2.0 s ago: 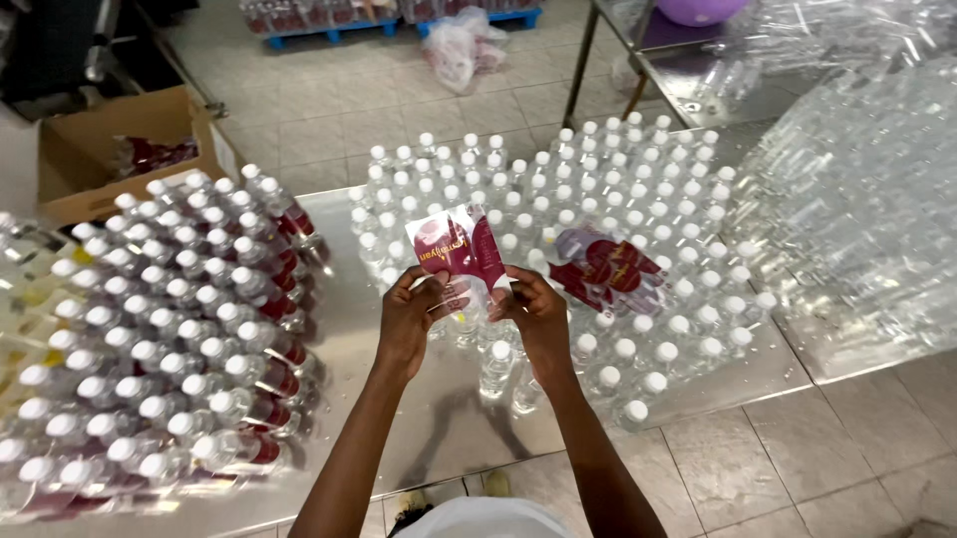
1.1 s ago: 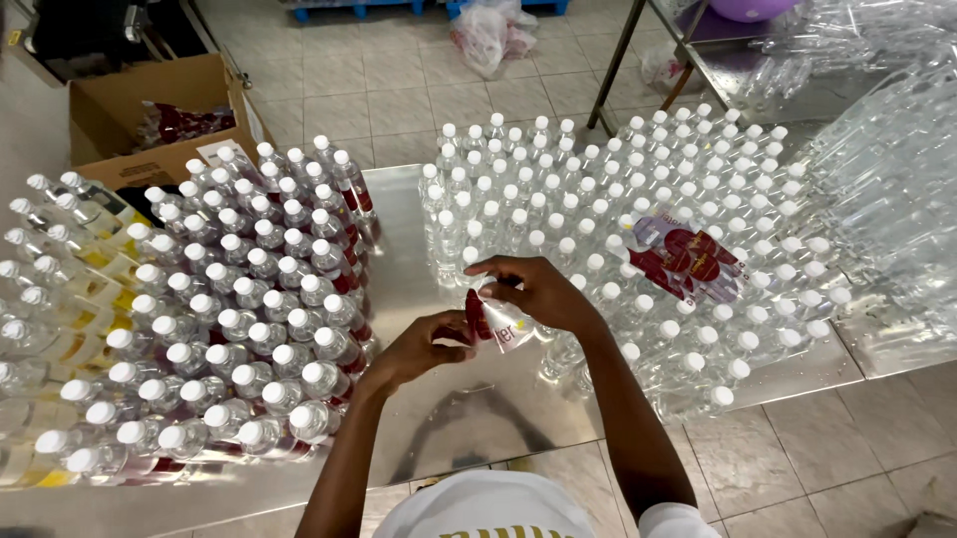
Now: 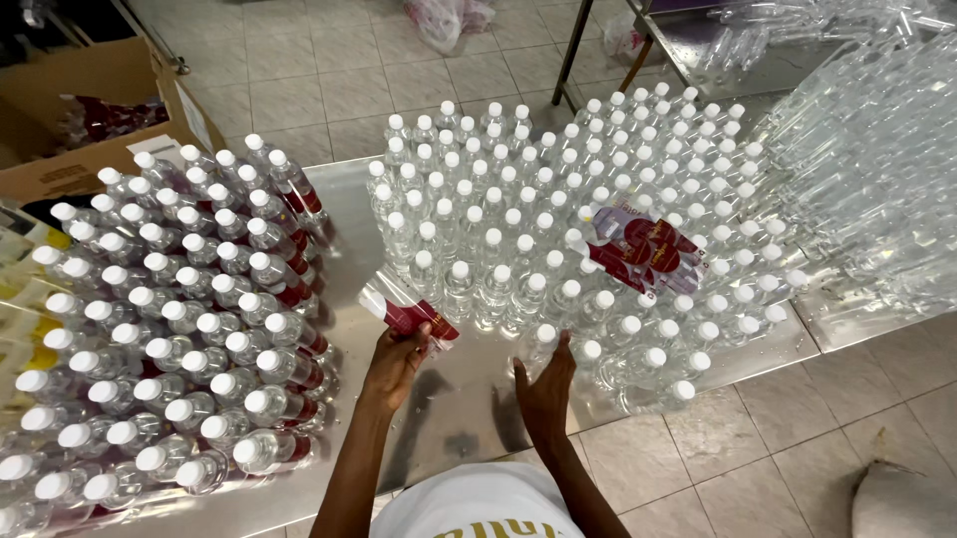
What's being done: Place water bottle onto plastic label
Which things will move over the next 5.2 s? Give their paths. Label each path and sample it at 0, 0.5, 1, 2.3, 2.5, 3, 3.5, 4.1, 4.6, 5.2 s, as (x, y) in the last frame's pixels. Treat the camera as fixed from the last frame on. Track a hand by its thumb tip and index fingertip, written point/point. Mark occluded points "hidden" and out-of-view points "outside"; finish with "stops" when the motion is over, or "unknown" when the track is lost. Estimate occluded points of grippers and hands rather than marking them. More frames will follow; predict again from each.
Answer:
maroon plastic sleeve label: (410, 312) (392, 305) (365, 295) (411, 301) (428, 300) (449, 317) (443, 300) (482, 360) (451, 370) (379, 362)
clear water bottle with white cap: (540, 350) (528, 336) (471, 370) (474, 375) (471, 372) (482, 373) (484, 342) (486, 362) (439, 360) (355, 338)
left hand: (429, 332)/(422, 324) (399, 301)/(407, 295) (378, 314)/(378, 309) (426, 317)/(423, 313) (444, 340)/(431, 319) (473, 360)/(472, 347) (480, 346)/(473, 316) (461, 332)/(458, 309) (438, 344)/(438, 316) (374, 336)/(375, 308)
right hand: (517, 361)/(566, 333) (505, 343)/(545, 319) (468, 381)/(487, 320) (457, 389)/(466, 319) (465, 384)/(493, 310) (463, 389)/(498, 303) (504, 415)/(522, 331) (541, 445)/(527, 339) (513, 424)/(484, 360) (402, 437)/(394, 341)

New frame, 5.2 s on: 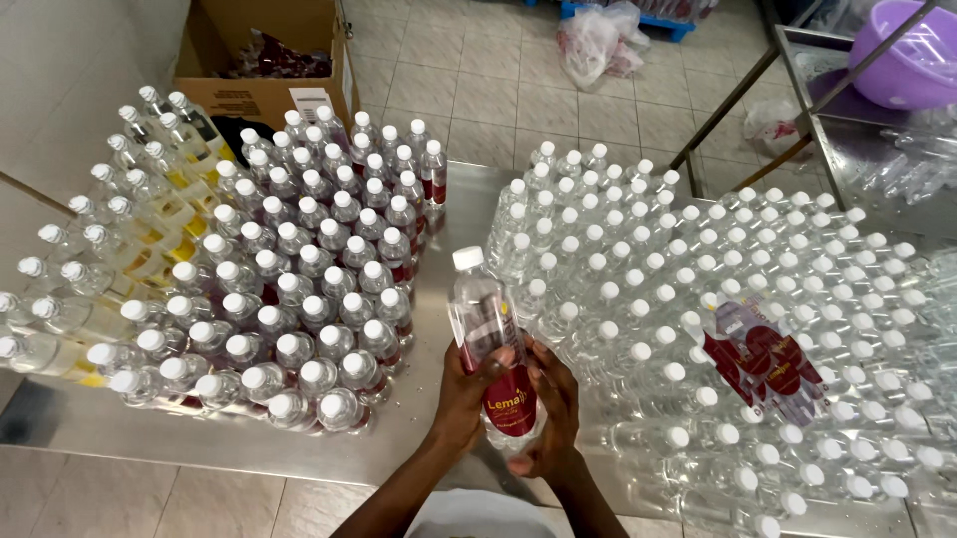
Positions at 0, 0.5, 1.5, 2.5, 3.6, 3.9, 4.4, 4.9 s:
maroon plastic sleeve label: (501, 381) (492, 406) (481, 399) (449, 177) stops
clear water bottle with white cap: (495, 353) (487, 373) (477, 370) (448, 166) stops
clear water bottle with white cap: hidden hidden hidden hidden (476, 217) (529, 349) (601, 420) (603, 416)
maroon plastic sleeve label: hidden hidden hidden hidden hidden hidden (741, 344) (755, 330)
left hand: (509, 356)/(507, 326) (505, 372)/(513, 352) (492, 376)/(495, 342) (470, 373)/(457, 347) (476, 378)/(481, 357) (487, 341)/(493, 322) (682, 346)/(735, 337) (714, 318)/(721, 317)
right hand: (517, 469)/(535, 372) (464, 261)/(446, 296) (472, 287)/(448, 290) (443, 140)/(447, 131) (471, 197)/(476, 188) (522, 321)/(530, 314) (592, 411)/(600, 398) (651, 418)/(670, 395)

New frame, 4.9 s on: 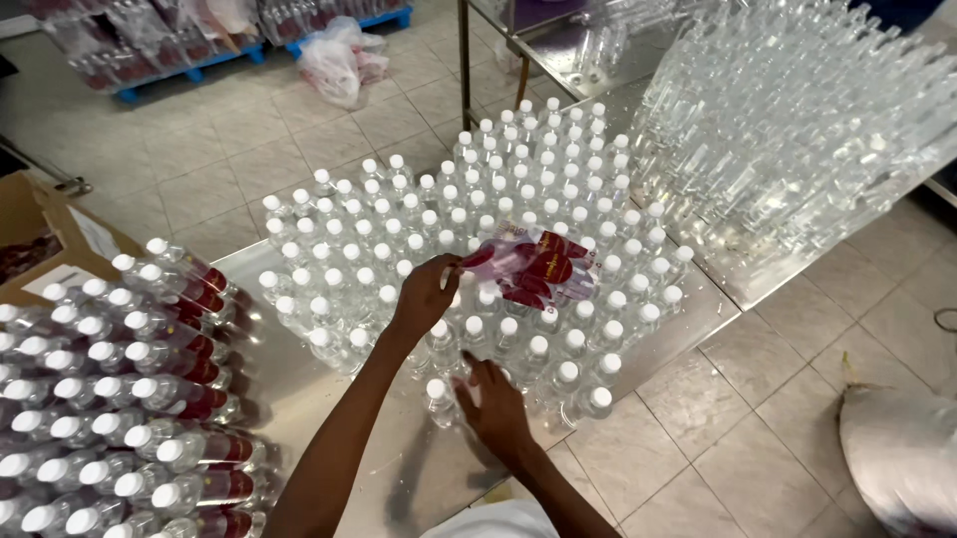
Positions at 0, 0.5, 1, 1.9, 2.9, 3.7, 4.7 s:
clear water bottle with white cap: (441, 405) (441, 405) (427, 410) (400, 420) (332, 449) (317, 471) (291, 430)
maroon plastic sleeve label: (487, 260) (397, 312) (334, 379) (266, 393) (251, 406) (294, 415) (289, 435)
left hand: (455, 271)/(463, 266) (370, 309)/(370, 289) (334, 393)/(328, 380) (256, 403)/(272, 387) (291, 428)/(294, 405) (328, 442)/(324, 415) (334, 452)/(339, 418)
right hand: (453, 388)/(461, 356) (427, 324)/(424, 310) (407, 417)/(382, 406) (394, 463)/(412, 419) (339, 501)/(354, 399) (329, 523)/(337, 409) (332, 507)/(349, 411)

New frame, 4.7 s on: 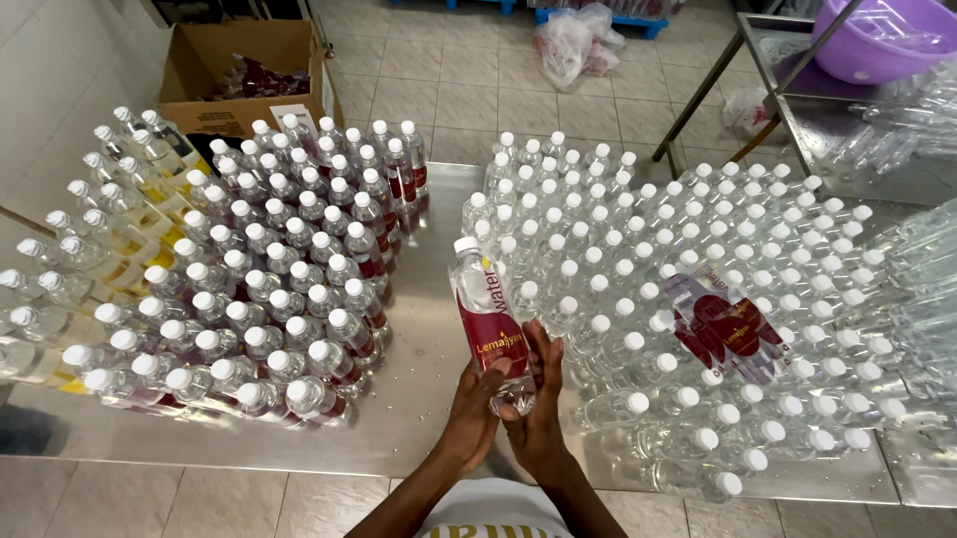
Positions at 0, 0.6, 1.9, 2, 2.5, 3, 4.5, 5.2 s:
clear water bottle with white cap: (492, 326) (492, 323) (98, 475) (97, 450) (123, 411) hidden hidden hidden
maroon plastic sleeve label: (492, 329) (495, 331) (133, 478) (133, 455) (153, 419) hidden hidden hidden
maroon plastic sleeve label: hidden hidden hidden hidden hidden (740, 326) (655, 497) (608, 464)
left hand: (505, 364)/(510, 341) (508, 366)/(519, 348) (219, 442)/(164, 433) (216, 428)/(160, 425) (150, 404)/(149, 407) unknown
right hand: (509, 407)/(558, 341) (503, 406)/(558, 340) (138, 453)/(142, 429) (130, 440)/(143, 422) (205, 391)/(203, 366) (724, 350)/(727, 329) (665, 532)/(668, 516) (636, 486)/(630, 464)

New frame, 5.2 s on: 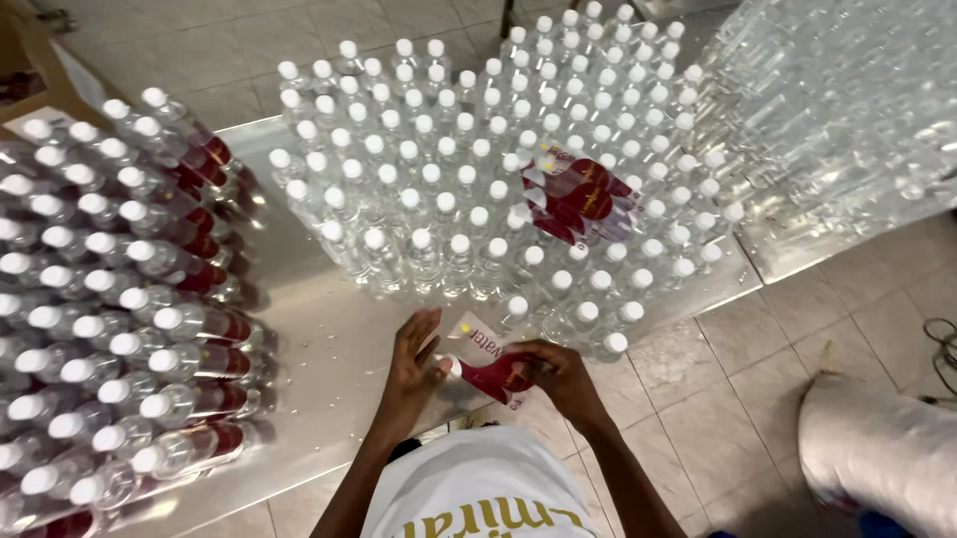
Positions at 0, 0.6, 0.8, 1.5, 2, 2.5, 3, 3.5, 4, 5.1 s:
maroon plastic sleeve label: (487, 360) (408, 324) (366, 292) (364, 277) (346, 279) (310, 276) (321, 263) (327, 291) (292, 282) (335, 319)
clear water bottle with white cap: (513, 320) (513, 320) (513, 320) (513, 320) (488, 323) (387, 321) (378, 337) (349, 333) (322, 324) (315, 312)
left hand: (446, 362)/(427, 309) (383, 351)/(374, 294) (304, 306)/(293, 270) (360, 300)/(354, 291) (343, 280)/(344, 278) (307, 277)/(314, 273) (346, 308)/(334, 274) (344, 330)/(346, 302) (318, 327)/(324, 300) (352, 374)/(357, 325)
right hand: (516, 368)/(506, 351) (399, 309)/(381, 290) (391, 280)/(385, 268) (478, 339)/(529, 322) (460, 332)/(500, 307) (381, 359)/(401, 305) (366, 363)/(396, 289) (339, 372)/(373, 282) (333, 405)/(365, 313) (334, 396)/(385, 298)

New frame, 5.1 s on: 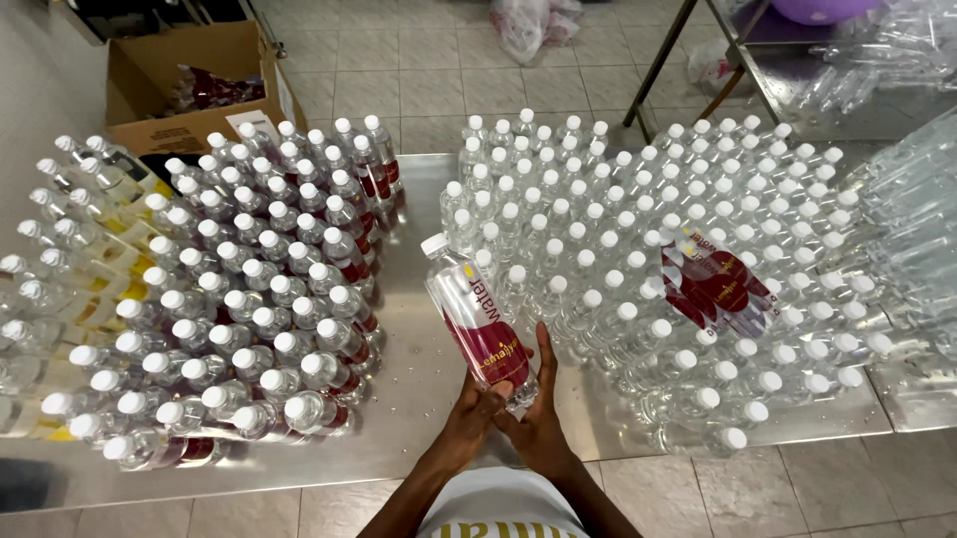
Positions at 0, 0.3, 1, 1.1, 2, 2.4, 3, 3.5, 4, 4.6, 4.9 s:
maroon plastic sleeve label: (486, 336) (468, 344) (406, 268) (395, 240) (385, 205) stops
clear water bottle with white cap: (480, 324) (459, 327) (400, 257) (390, 230) (379, 194) stops
maroon plastic sleeve label: hidden hidden hidden hidden (706, 266) (713, 273) (665, 297) (456, 339) (392, 344) (343, 314) (387, 306)
clear water bottle with white cap: hidden hidden hidden hidden hidden hidden hidden (489, 286) (489, 286) (442, 332) (463, 371)
left hand: (503, 387)/(508, 347) (482, 387)/(481, 347) (429, 344)/(382, 320) (441, 356)/(399, 327) (476, 397)/(473, 377) (532, 408)/(533, 391) (555, 381)/(557, 360) (458, 340)/(455, 349) (404, 342)/(395, 342) (348, 312)/(350, 304) (396, 307)/(390, 302)
right hand: (488, 401)/(543, 329) (482, 411)/(496, 338) (385, 244)/(393, 227) (379, 221)/(385, 203) (682, 274)/(676, 256) (720, 288)/(719, 282) (668, 304)/(673, 282) (510, 340)/(507, 305) (453, 289)/(481, 266) (436, 339)/(461, 302) (448, 378)/(461, 327)

